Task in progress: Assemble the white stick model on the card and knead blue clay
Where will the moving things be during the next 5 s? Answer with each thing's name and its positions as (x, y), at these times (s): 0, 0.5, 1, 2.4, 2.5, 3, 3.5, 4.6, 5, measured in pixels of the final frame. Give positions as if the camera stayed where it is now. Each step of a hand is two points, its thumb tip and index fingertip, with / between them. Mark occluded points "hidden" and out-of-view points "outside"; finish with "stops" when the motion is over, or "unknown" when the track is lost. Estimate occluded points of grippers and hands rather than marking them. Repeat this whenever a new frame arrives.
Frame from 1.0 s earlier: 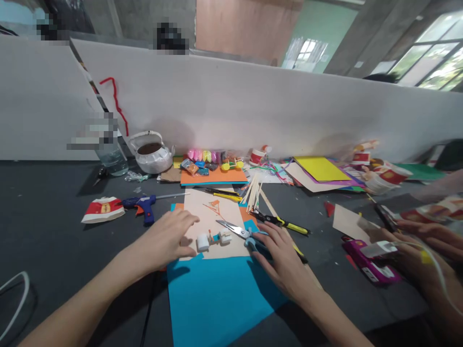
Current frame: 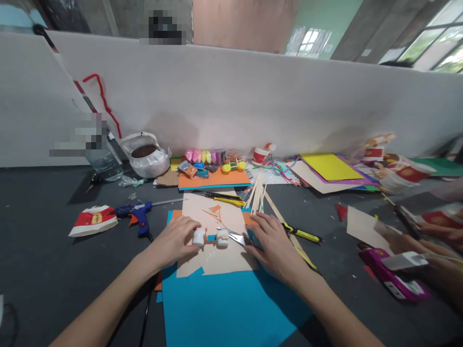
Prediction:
light blue scissors: (242, 240) (260, 249) (275, 241) (266, 234) (285, 243) stops
left hand: (199, 245)/(202, 231) (202, 242)/(202, 237) (202, 241)/(202, 234) (193, 253)/(186, 251) (194, 265)/(185, 263) (192, 275)/(186, 274) (192, 276)/(187, 275) (190, 261)/(188, 267) (199, 266)/(196, 269)
right hand: (248, 245)/(246, 232) (275, 266)/(271, 253) (289, 252)/(288, 251) (270, 247)/(272, 245) (280, 266)/(287, 267) (277, 272)/(280, 278) (257, 210)/(256, 213) (221, 260)/(223, 265) (229, 247)/(227, 249)

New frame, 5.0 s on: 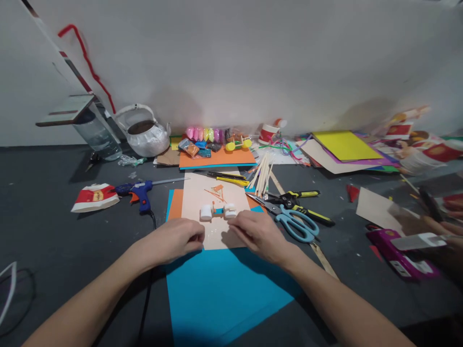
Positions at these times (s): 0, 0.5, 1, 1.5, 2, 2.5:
white stick model with blue middle: (218, 212) (217, 210) (214, 209) (214, 208) (214, 209) (224, 200)
left hand: (201, 242)/(199, 245) (210, 217)/(206, 209) (206, 214)/(204, 205) (203, 215)/(202, 198) (205, 212)/(206, 197) (219, 222)/(215, 196)
right hand: (232, 225)/(230, 227) (230, 213)/(227, 202) (226, 213)/(225, 201) (232, 211)/(231, 198) (225, 212)/(221, 196) (237, 216)/(242, 204)

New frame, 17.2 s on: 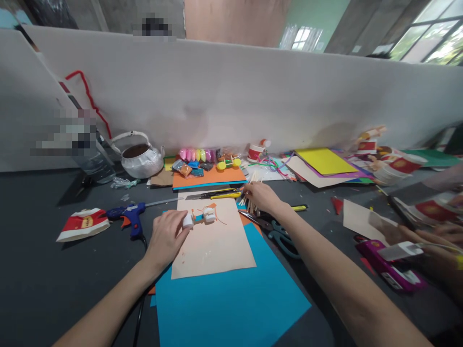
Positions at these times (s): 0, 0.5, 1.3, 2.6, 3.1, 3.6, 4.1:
black and yellow snips: (293, 214) (293, 214) (293, 214) (282, 216) (286, 213) (290, 212) (300, 209)
thin wooden stick: hidden hidden (213, 222) (165, 223) (161, 224) (150, 234) (135, 237)
left hand: (188, 226)/(188, 214) (186, 223)/(185, 210) (213, 242)/(216, 257) (197, 229)/(194, 229) (187, 224)/(183, 225) (178, 228)/(172, 233) (166, 230)/(161, 234)
right hand: (243, 195)/(246, 192) (246, 193)/(245, 195) (217, 191)/(220, 195) (291, 219)/(285, 209) (300, 225)/(290, 210) (305, 224)/(296, 205) (298, 219)/(297, 200)

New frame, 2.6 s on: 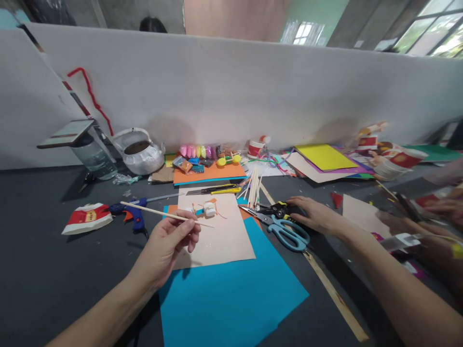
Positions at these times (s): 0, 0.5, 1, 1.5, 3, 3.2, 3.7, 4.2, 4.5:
black and yellow snips: (282, 210) (286, 208) (289, 206) (299, 202) (207, 223) (246, 196) (282, 195) (272, 187) (293, 199)
thin wooden stick: (166, 214) (162, 214) (152, 222) (139, 223) (133, 219) (128, 191) (249, 184) hidden hidden
left hand: (197, 219)/(194, 220) (188, 213)/(184, 215) (179, 216)/(174, 221) (167, 216)/(163, 222) (165, 205)/(165, 210) (160, 194)/(163, 210) (248, 195)/(243, 195) (236, 201)/(238, 197) (139, 191)/(143, 188)
right hand: (291, 213)/(285, 204) (299, 219)/(289, 205) (304, 218)/(296, 200) (297, 212)/(296, 194) (217, 241)/(206, 210) (241, 207)/(244, 188) (279, 200)/(290, 199) (268, 189)/(271, 184) (236, 184)/(235, 180)

